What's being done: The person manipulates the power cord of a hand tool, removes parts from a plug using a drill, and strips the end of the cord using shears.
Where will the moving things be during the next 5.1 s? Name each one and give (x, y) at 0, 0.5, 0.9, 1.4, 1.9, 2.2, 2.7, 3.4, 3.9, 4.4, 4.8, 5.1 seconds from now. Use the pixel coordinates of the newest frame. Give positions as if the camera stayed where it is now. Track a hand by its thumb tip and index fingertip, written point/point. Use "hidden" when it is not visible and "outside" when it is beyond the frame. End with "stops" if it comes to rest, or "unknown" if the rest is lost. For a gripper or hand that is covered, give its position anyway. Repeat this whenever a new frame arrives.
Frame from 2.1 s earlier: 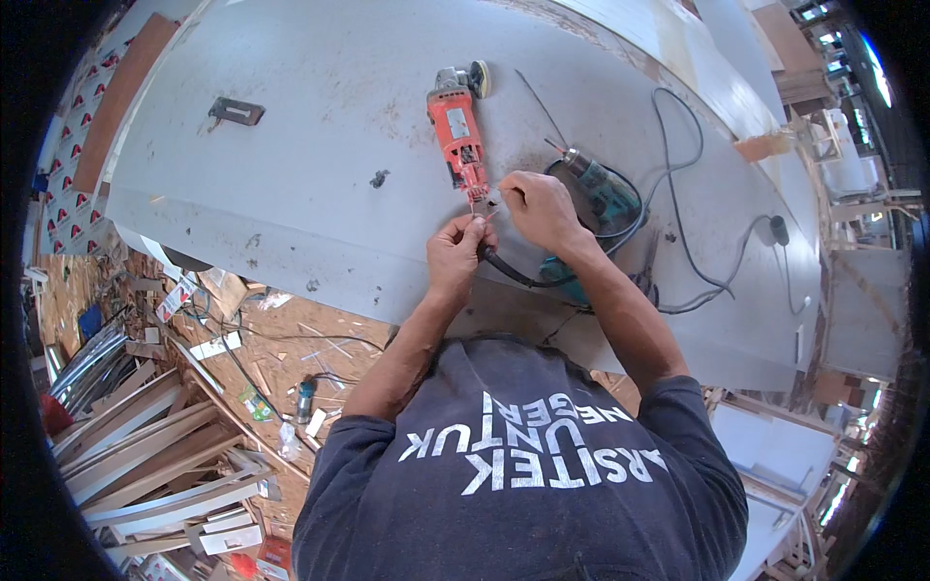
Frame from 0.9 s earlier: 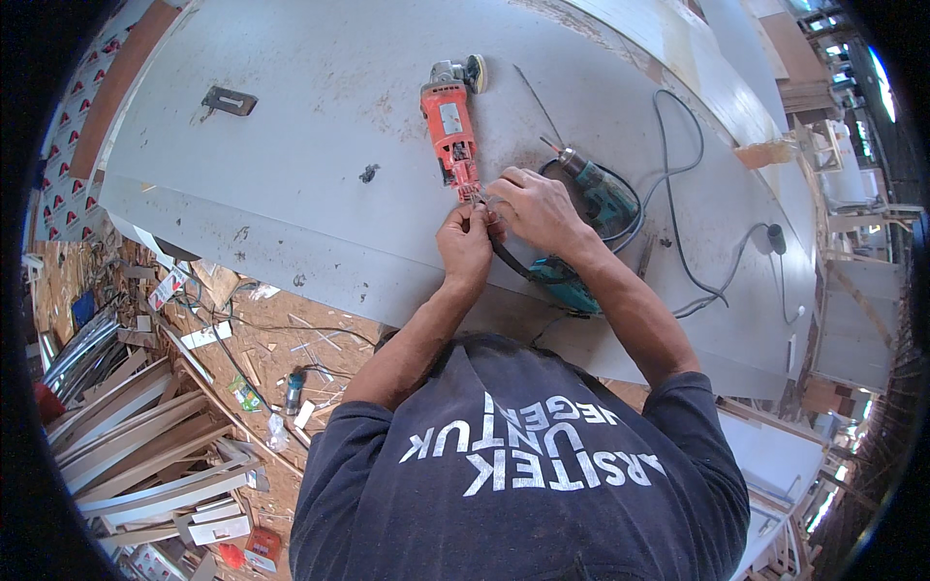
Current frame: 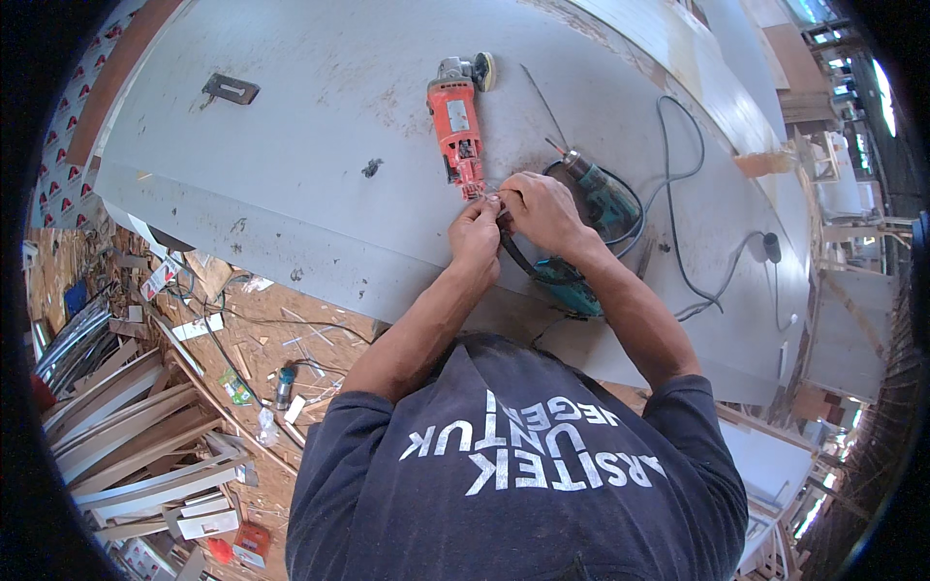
right hand: (509, 193)/(511, 196) (518, 193)/(515, 194) (511, 211)/(509, 198) (502, 195)/(505, 206) (515, 207)/(514, 195) (505, 199)/(513, 203) (507, 212)/(508, 197) (508, 212)/(507, 195) (507, 203)/(508, 201) (505, 209)/(507, 196) (508, 196)/(508, 191) (507, 213)/(508, 198)

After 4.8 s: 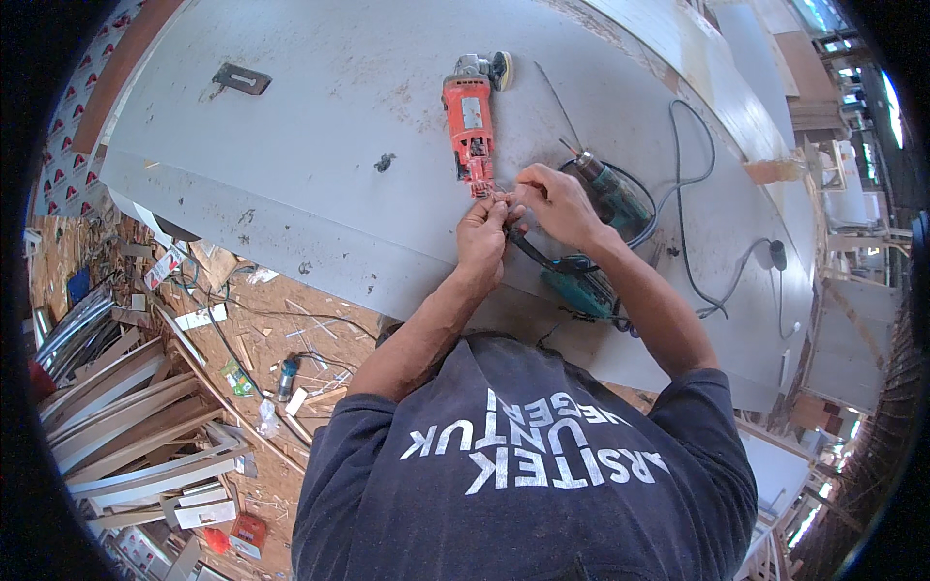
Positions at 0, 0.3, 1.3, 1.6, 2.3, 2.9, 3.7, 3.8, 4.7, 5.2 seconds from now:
left hand: (500, 200)/(510, 196) (500, 199)/(509, 197) (503, 212)/(502, 203) (504, 209)/(504, 202) (497, 193)/(498, 188) stops
right hand: (520, 195)/(520, 189) (519, 212)/(520, 197) (515, 202)/(503, 182) (513, 199)/(511, 192) (504, 203)/(509, 196) (498, 219)/(508, 210) (520, 186)/(519, 188) (519, 186)/(518, 188) (508, 183)/(490, 172) (516, 185)/(495, 180)

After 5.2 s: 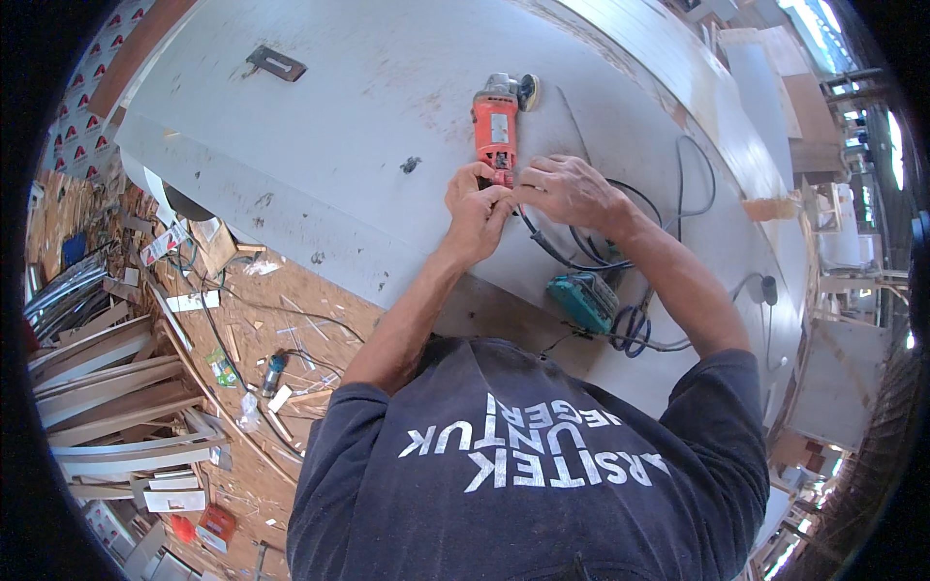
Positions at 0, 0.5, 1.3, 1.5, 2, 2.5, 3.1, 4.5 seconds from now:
left hand: (510, 205)/(514, 197) (512, 205)/(514, 196) (493, 204)/(506, 195) (481, 196)/(492, 187) (488, 203)/(494, 194) (504, 210)/(509, 199) (508, 209)/(511, 199) (514, 211)/(513, 198)
right hand: (533, 201)/(514, 194) (532, 192)/(523, 188) (516, 227)/(518, 217) (513, 236)/(513, 223) (520, 230)/(516, 222) (531, 219)/(530, 211) (533, 209)/(530, 207) (527, 212)/(512, 206)

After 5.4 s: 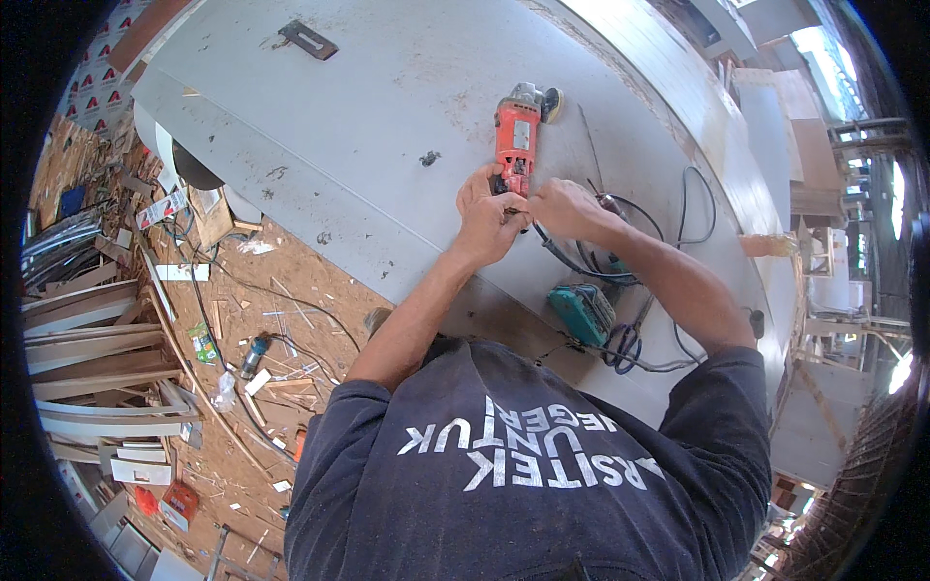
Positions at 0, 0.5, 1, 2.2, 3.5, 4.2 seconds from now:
right hand: (541, 213)/(541, 212) (546, 210)/(532, 206) (544, 206)/(544, 207) (552, 207)/(540, 193) (522, 223)/(535, 199) (544, 214)/(541, 198)

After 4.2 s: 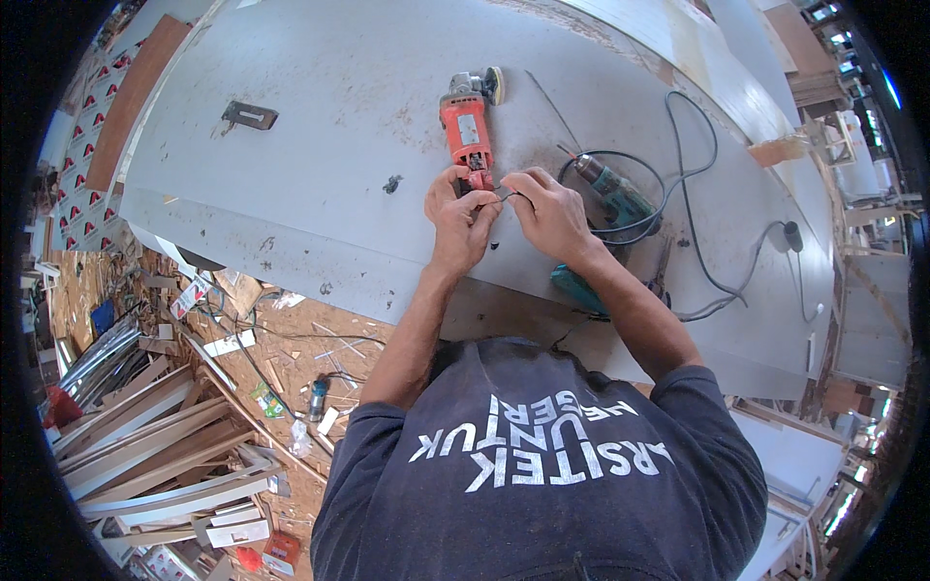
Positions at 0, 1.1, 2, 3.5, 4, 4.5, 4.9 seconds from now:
right hand: (519, 199)/(510, 184) (522, 200)/(511, 191) (514, 198)/(513, 196) (502, 202)/(503, 199) (508, 201)/(498, 196) (512, 205)/(508, 198) (510, 209)/(511, 203)

